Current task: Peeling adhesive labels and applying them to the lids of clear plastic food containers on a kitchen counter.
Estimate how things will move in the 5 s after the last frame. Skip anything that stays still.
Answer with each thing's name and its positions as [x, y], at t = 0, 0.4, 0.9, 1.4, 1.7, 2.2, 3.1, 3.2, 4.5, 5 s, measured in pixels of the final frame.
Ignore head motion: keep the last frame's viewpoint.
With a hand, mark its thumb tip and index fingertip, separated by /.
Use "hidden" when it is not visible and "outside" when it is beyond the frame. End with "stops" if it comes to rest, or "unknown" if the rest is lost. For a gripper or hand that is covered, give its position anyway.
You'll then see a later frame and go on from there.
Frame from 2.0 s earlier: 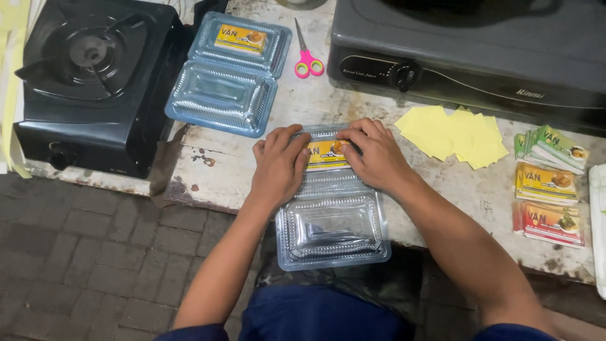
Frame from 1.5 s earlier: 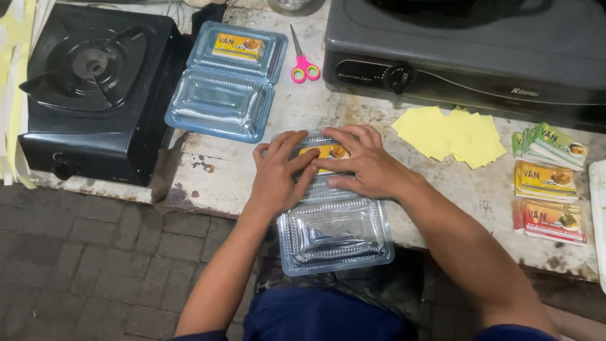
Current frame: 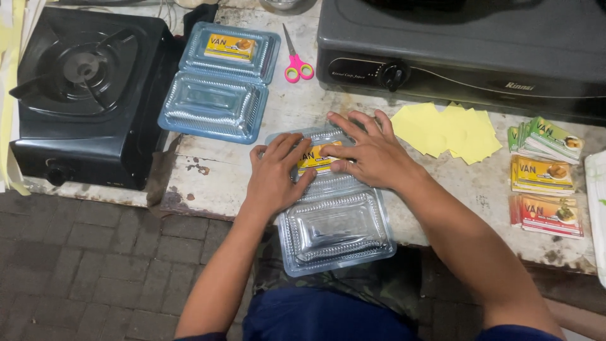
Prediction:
clear plastic clamshell container with yellow label: [330, 197] [332, 195] [332, 194] [332, 197] [333, 197] [331, 196] [333, 197] [335, 195] [329, 188] [338, 150]
left hand: [314, 171]/[311, 142] [313, 171]/[306, 139] [314, 170]/[309, 142] [318, 172]/[311, 150] [318, 172]/[308, 147] [318, 171]/[308, 147] [319, 173]/[303, 146] [320, 172]/[302, 146] [300, 188]/[294, 107] [345, 150]/[340, 124]
right hand: [328, 170]/[318, 152] [327, 163]/[319, 140] [328, 157]/[319, 144] [335, 180]/[323, 160] [340, 183]/[323, 157] [334, 174]/[320, 157] [350, 161]/[341, 146] [357, 156]/[348, 139] [373, 159]/[384, 90] [411, 106]/[410, 69]

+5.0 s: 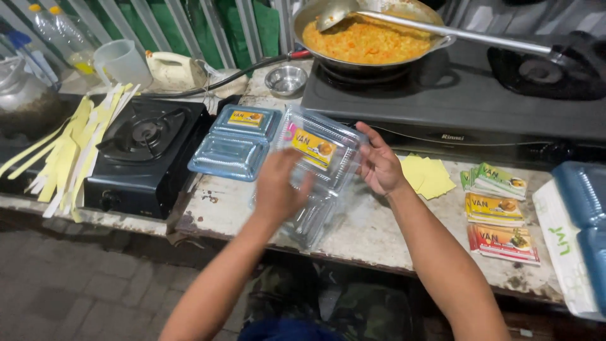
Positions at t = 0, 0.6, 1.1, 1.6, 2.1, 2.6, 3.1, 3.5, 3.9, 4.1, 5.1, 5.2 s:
clear plastic clamshell container with yellow label: [309, 178] [294, 174] [295, 173] [267, 115] [248, 124] [242, 129] [299, 134] [306, 131] [310, 131] [317, 131] [160, 87] [153, 84]
clear plastic clamshell container: hidden hidden hidden [321, 139] [305, 148] [296, 156] [319, 138] [323, 139] [329, 140] [331, 140] [322, 150] [317, 159]
left hand: [310, 175]/[304, 154] [354, 176]/[329, 147] [344, 170]/[334, 153] [244, 141]/[244, 143] [199, 155]/[210, 164] [185, 163]/[200, 167] [273, 154]/[272, 160] [314, 172]/[302, 165] [312, 172]/[307, 170] [317, 176]/[312, 172] [138, 127]/[143, 126] [151, 115]/[155, 115]
right hand: [363, 149]/[360, 125] [362, 159]/[356, 138] [356, 156]/[355, 135] [365, 145]/[369, 128] [339, 160]/[344, 145] [332, 163]/[333, 151] [326, 192]/[324, 159] [316, 184]/[316, 169] [314, 180]/[321, 168] [319, 178]/[319, 170] [337, 170]/[342, 172] [348, 175]/[361, 180]

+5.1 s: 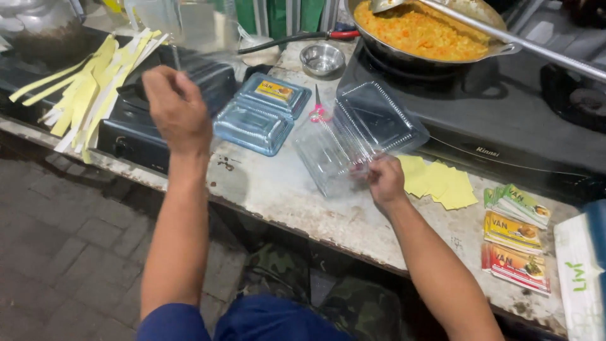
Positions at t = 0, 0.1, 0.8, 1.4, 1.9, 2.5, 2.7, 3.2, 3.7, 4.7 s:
clear plastic clamshell container with yellow label: [199, 38] [193, 34] [256, 112] [264, 113] stops
clear plastic clamshell container: [358, 137] [348, 147] [326, 206] [318, 206] [330, 203] [351, 190] [349, 191] [346, 186] [347, 193] [347, 193]
yellow VAN sticker label: [512, 228] [512, 228] [512, 228] [512, 228] [512, 228] [504, 223] [502, 220] [405, 145] [365, 136] [353, 120]
left hand: [176, 74]/[181, 75] [191, 64]/[195, 65] [296, 118]/[295, 115] [298, 130]/[280, 109] [355, 241]/[359, 194] [365, 207]/[384, 185] [372, 173]/[378, 165] [361, 160]/[364, 160] [356, 136]/[355, 133] [362, 144]/[363, 136]
right hand: [365, 162]/[370, 165] [374, 169]/[386, 177] [356, 181]/[360, 184] [421, 173]/[426, 179] [486, 234]/[510, 229] [511, 235]/[514, 231] [490, 235]/[510, 238] [407, 162]/[402, 158] [379, 130]/[396, 120] [358, 150]/[362, 146]

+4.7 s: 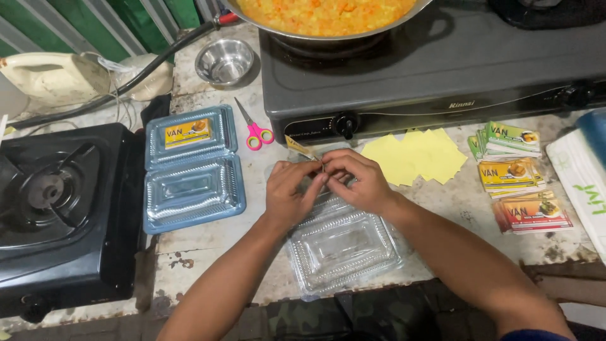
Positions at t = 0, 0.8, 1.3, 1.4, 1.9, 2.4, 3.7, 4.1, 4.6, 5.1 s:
yellow VAN sticker label: [301, 148] [311, 147] [310, 151] [308, 152] [308, 158] [308, 154] stops
left hand: [327, 174]/[324, 165] [329, 178]/[333, 170] [328, 184]/[329, 183] [327, 185]/[331, 181] [331, 182]/[333, 179] [330, 180]/[333, 178] [331, 180]/[334, 176] [328, 180]/[330, 178] stops
right hand: [324, 176]/[326, 171] [332, 173]/[336, 171] [333, 178]/[336, 176] [335, 176]/[335, 176] [337, 175]/[336, 176] [338, 174]/[334, 173] [334, 176]/[335, 178] stops

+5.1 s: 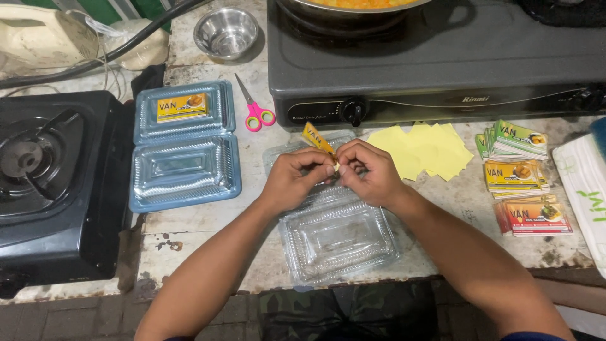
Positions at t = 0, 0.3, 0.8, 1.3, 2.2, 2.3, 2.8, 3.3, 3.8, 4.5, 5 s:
clear plastic clamshell container: [331, 210] [331, 210] [331, 210] [331, 210] [331, 210] [331, 210] [331, 210] [331, 210] [333, 220] [351, 230] [351, 230]
yellow VAN sticker label: [318, 139] [337, 160] [306, 195] [341, 196] [346, 244] [346, 241] [346, 229] [325, 225] [242, 229] [347, 192] [339, 185]
pale yellow label backing paper: hidden [377, 153] [405, 159] hidden hidden hidden hidden hidden hidden hidden hidden
left hand: [335, 169]/[337, 170] [318, 161]/[318, 164] [287, 190]/[289, 194] [369, 248]/[369, 235] [325, 265]/[313, 246] [323, 261]/[313, 244] [326, 249]/[311, 230] [303, 233]/[301, 224] [209, 243]/[210, 243] [326, 193]/[322, 188] [322, 197]/[306, 173]
right hand: [340, 165]/[343, 167] [400, 139]/[405, 144] [413, 134]/[425, 139] [354, 221]/[361, 201] [375, 255]/[381, 223] [375, 252]/[381, 218] [374, 239]/[387, 206] [380, 229]/[393, 200] [356, 305]/[337, 238] [374, 202]/[373, 198] [364, 190]/[366, 189]

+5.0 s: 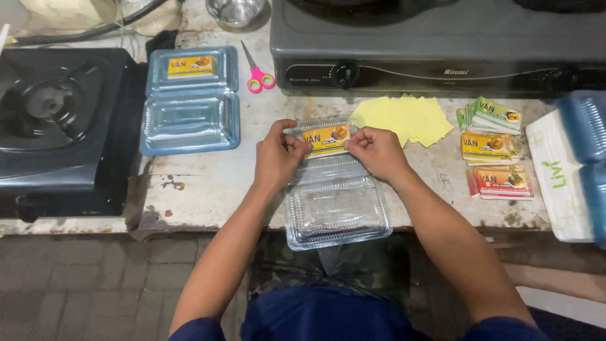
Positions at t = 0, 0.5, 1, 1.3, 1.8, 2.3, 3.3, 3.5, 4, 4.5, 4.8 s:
clear plastic clamshell container: [334, 182] [334, 182] [334, 182] [336, 182] [333, 183] [333, 185] [330, 154] [326, 149] [329, 154] stops
yellow VAN sticker label: [326, 140] [326, 140] [325, 140] [324, 141] [325, 145] [327, 146] [333, 121] [329, 120] stops
left hand: [309, 148]/[297, 127] [309, 146]/[297, 126] [309, 147]/[298, 127] [311, 150]/[297, 127] [317, 152]/[312, 139] [313, 155]/[306, 138] [318, 154]/[316, 94] [317, 147]/[312, 86] [318, 149]/[312, 83] stops
right hand: [347, 147]/[350, 147] [346, 147]/[350, 148] [347, 148]/[350, 148] [344, 149]/[358, 140] [345, 148]/[337, 133] [349, 150]/[344, 135] [372, 106]/[371, 85] [391, 96]/[369, 102] [391, 109]/[371, 113] [391, 113]/[369, 117] [387, 115]/[367, 120]

